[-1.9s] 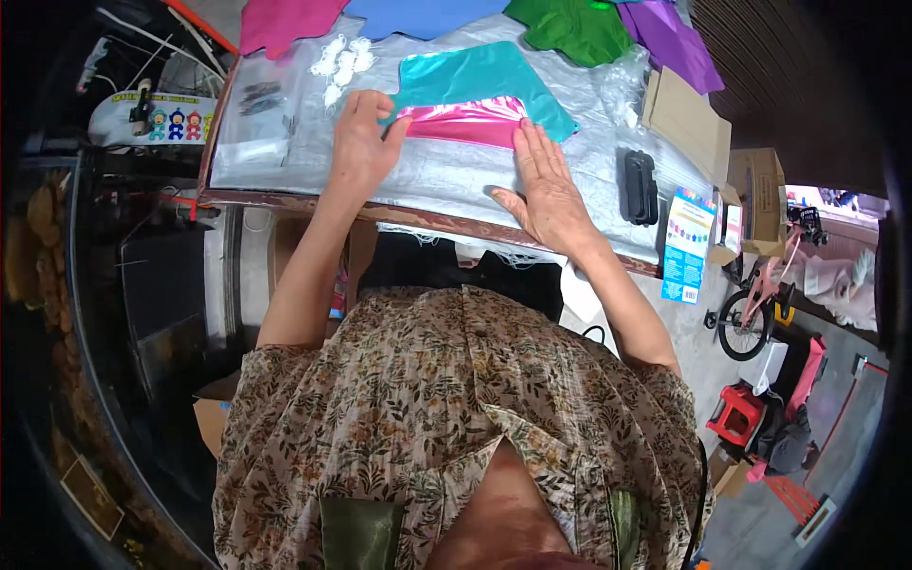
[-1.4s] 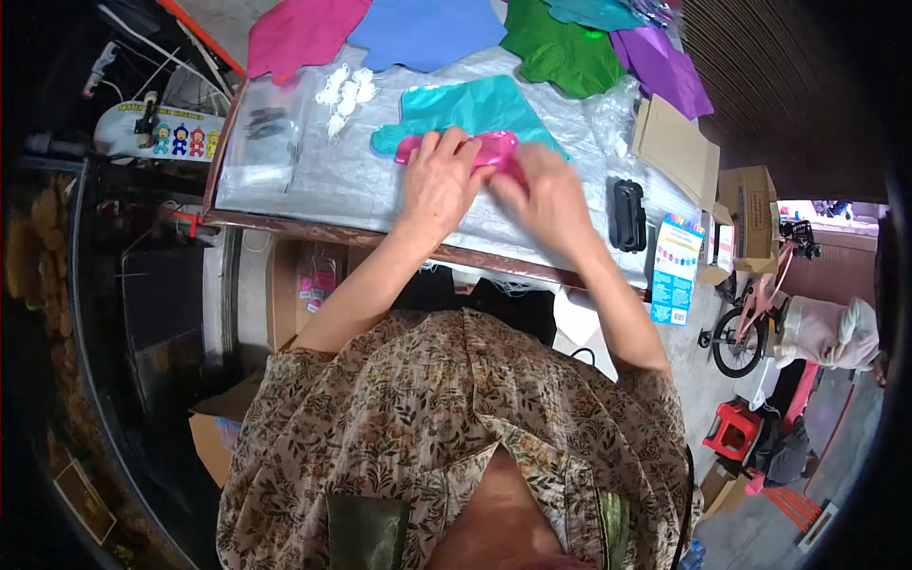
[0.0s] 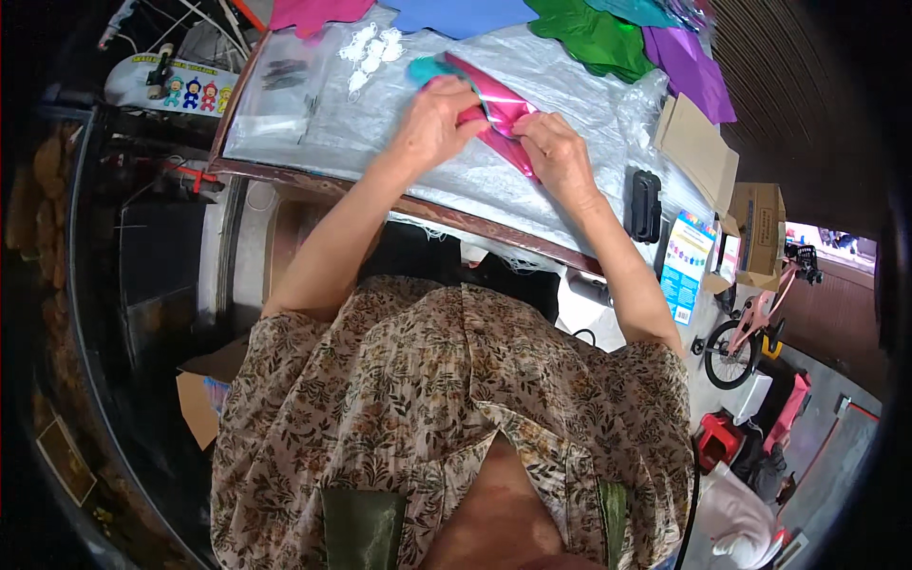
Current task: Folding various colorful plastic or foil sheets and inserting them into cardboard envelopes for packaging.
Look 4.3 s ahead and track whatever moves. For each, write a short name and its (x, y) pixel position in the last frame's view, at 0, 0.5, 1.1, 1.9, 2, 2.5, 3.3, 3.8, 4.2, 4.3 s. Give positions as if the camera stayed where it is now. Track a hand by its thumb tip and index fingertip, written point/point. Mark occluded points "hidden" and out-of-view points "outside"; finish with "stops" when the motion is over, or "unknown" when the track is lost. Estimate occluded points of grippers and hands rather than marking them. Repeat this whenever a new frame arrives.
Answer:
pink and teal foil sheet bundle: (494, 111) (516, 109) (523, 107) (522, 107) (524, 117) (523, 124) (523, 125) (524, 127) (533, 127) (535, 127)
left hand: (486, 126)/(479, 105) (493, 93)/(504, 72) (507, 96)/(524, 72) (506, 116)/(509, 107) (510, 119)/(514, 108) (513, 129)/(514, 114) (517, 149)/(517, 122) (519, 154)/(515, 137) (525, 161)/(525, 140) (527, 160)/(526, 140)
right hand: (527, 140)/(520, 131) (515, 146)/(507, 131) (513, 156)/(504, 130) (522, 146)/(506, 132) (546, 131)/(537, 123) (541, 134)/(552, 146) (536, 135)/(550, 146) (537, 113)/(559, 130) (553, 68)/(576, 90) (556, 67)/(578, 91)

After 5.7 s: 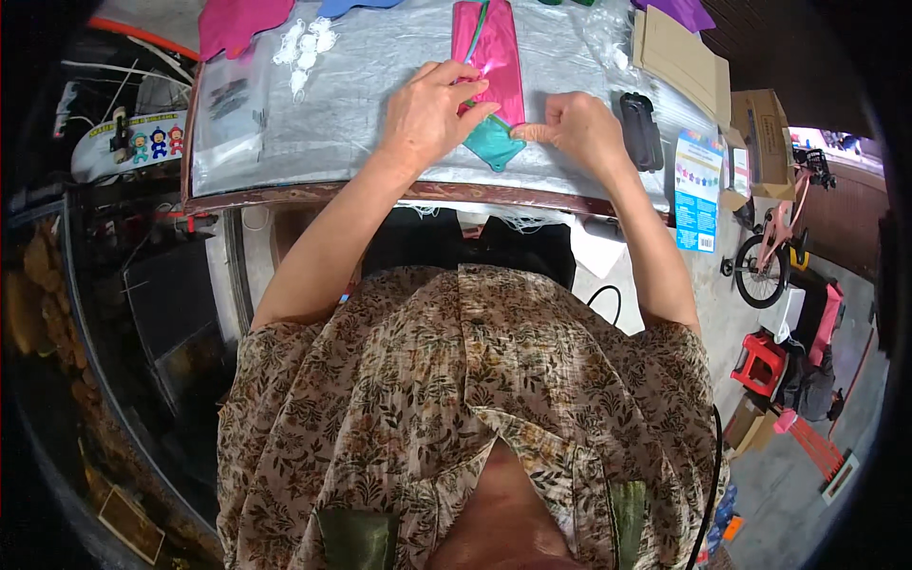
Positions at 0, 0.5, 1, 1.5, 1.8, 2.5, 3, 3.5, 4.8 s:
pink and teal foil sheet bundle: (493, 74) (500, 74) (484, 75) (480, 75) (477, 70) (474, 34) (480, 30) (480, 32) (482, 104)
left hand: (491, 107)/(484, 88) (501, 112)/(493, 89) (462, 81)/(467, 68) (427, 94)/(441, 88) (442, 101)/(454, 85) (460, 63)/(439, 74) (470, 21)/(431, 28) (462, 14)/(442, 21) (484, 83)/(484, 69)
right hand: (516, 135)/(563, 131) (517, 10)/(551, 22) (540, 93)/(512, 78) (538, 93)/(508, 82) (531, 91)/(507, 77) (503, 66)/(512, 63) (503, 58)/(521, 62) (499, 64)/(514, 71) (519, 96)/(516, 98)

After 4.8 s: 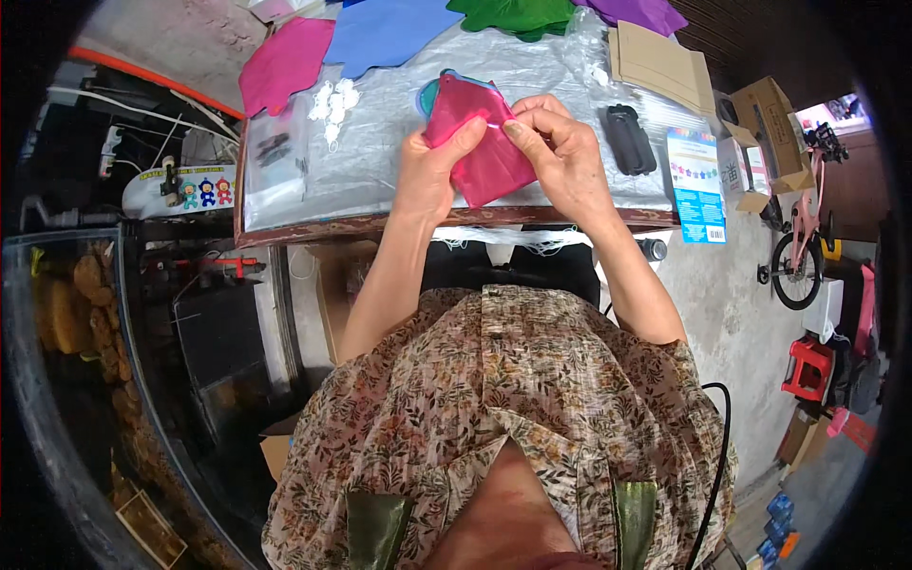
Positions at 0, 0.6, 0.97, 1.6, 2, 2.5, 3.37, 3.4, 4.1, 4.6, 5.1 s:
pink and teal foil sheet bundle: (477, 142) (480, 148) (482, 150) (498, 164) (501, 163) (500, 161) (509, 166) (508, 166) (519, 141) (529, 128) (510, 143)
left hand: (476, 124)/(475, 111) (472, 115)/(469, 105) (477, 119)/(472, 109) (492, 138)/(489, 129) (503, 137)/(497, 127) (507, 137)/(500, 128) (526, 152)/(520, 141) (527, 154)/(521, 142) (490, 130)/(488, 107) (486, 129)/(490, 112) (481, 171)/(486, 162)
right hand: (506, 130)/(506, 133) (527, 174)/(530, 176) (534, 166)/(532, 157) (529, 142)/(518, 145) (530, 142)/(525, 146) (530, 138)/(531, 140) (541, 140)/(538, 141) (542, 142)/(539, 142) (557, 125)/(558, 123) (565, 115)/(564, 108) (559, 159)/(554, 148)

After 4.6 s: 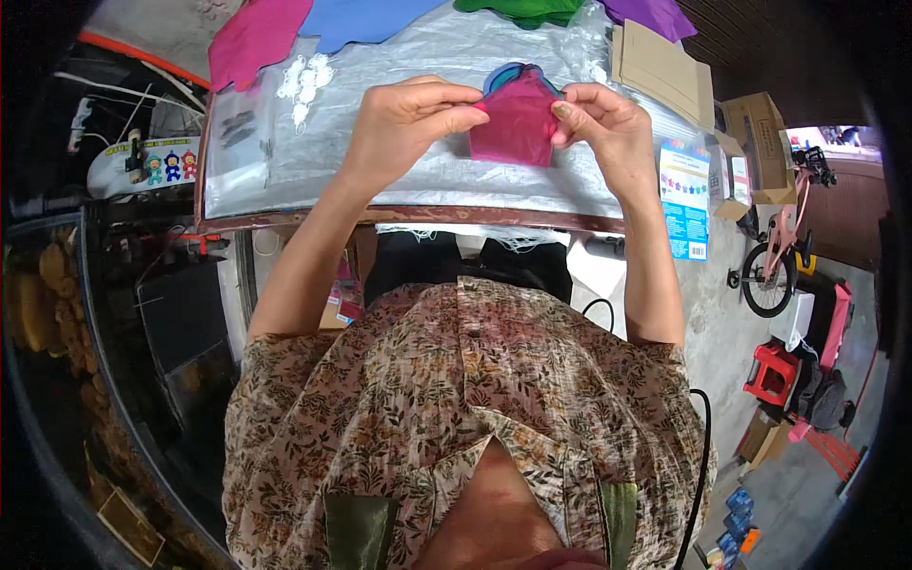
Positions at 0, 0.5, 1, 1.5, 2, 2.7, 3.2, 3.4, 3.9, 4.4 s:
pink and teal foil sheet bundle: (516, 120) (494, 133) (481, 139) (476, 130) (478, 127) (481, 126) (482, 123) (481, 125) (474, 115) (479, 117)
left hand: (472, 117)/(477, 100) (460, 160)/(467, 152) (466, 173)/(454, 171) (460, 166)/(446, 157) (459, 148)/(443, 154) (464, 149)/(439, 155) (462, 146)/(442, 146) (454, 159)/(451, 156) (440, 143)/(444, 133) (423, 51)/(457, 57)
right hand: (555, 110)/(554, 103) (542, 154)/(538, 143) (526, 171)/(526, 162) (509, 147)/(519, 154) (514, 149)/(519, 154) (514, 145)/(524, 147) (514, 170)/(491, 149) (513, 169)/(491, 150) (505, 141)/(495, 127) (506, 98)/(503, 99)

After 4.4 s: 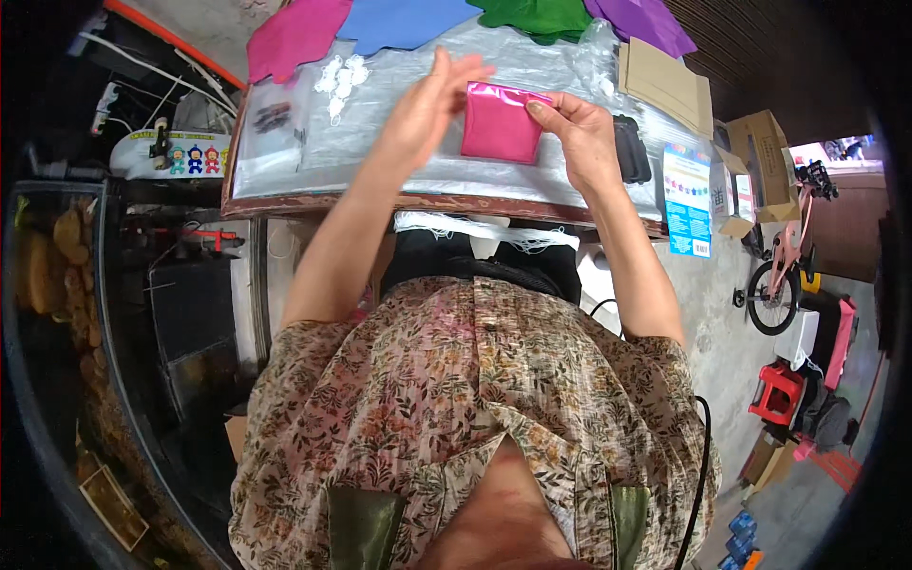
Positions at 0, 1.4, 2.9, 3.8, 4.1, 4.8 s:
pink and teal foil sheet bundle: (503, 123) (643, 172) (479, 116) (485, 118) (482, 121) (490, 124)
brown cardboard sleeve with blue printed side: (665, 85) (673, 86) (465, 122) stops
left hand: (453, 55)/(484, 63) (642, 96)/(639, 70) (472, 117)/(466, 84) (498, 149)/(485, 94) (493, 151)/(496, 104) (492, 149)/(505, 118)
right hand: (530, 105)/(527, 106) (668, 192)/(668, 187) (501, 118)/(503, 124) (506, 140)/(502, 89) (513, 154)/(497, 97) (540, 123)/(525, 93)

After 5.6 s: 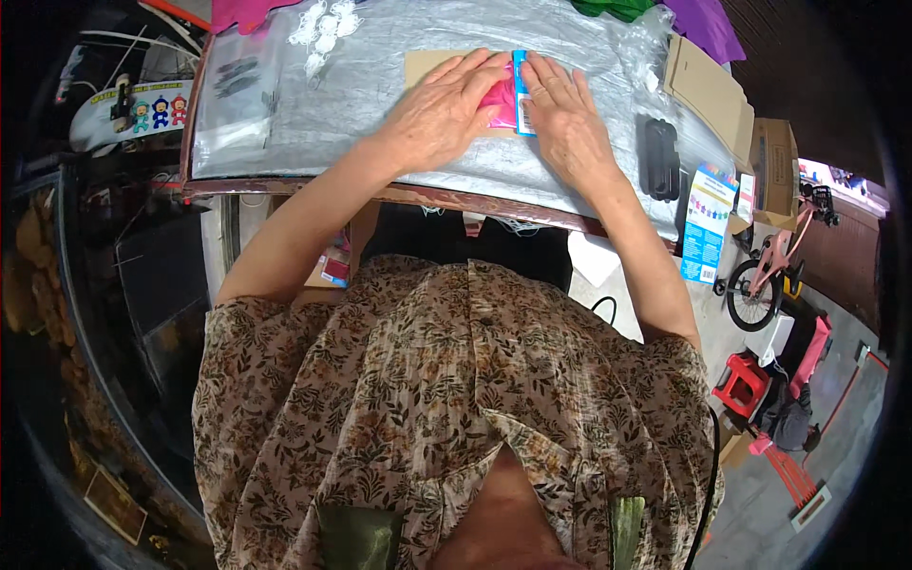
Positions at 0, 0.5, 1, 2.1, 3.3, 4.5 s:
pink and teal foil sheet bundle: (502, 95) (502, 101) (503, 101) (495, 84) (504, 84) (530, 88)
left hand: (502, 117)/(510, 66) (514, 129)/(524, 71) (510, 128)/(515, 72) (499, 123)/(498, 44) (507, 103)/(506, 38) (502, 93)/(503, 47)
right hand: (529, 103)/(526, 65) (529, 102)/(524, 66) (530, 104)/(529, 74) (532, 89)/(548, 78) (538, 82)/(544, 95) (557, 102)/(544, 92)

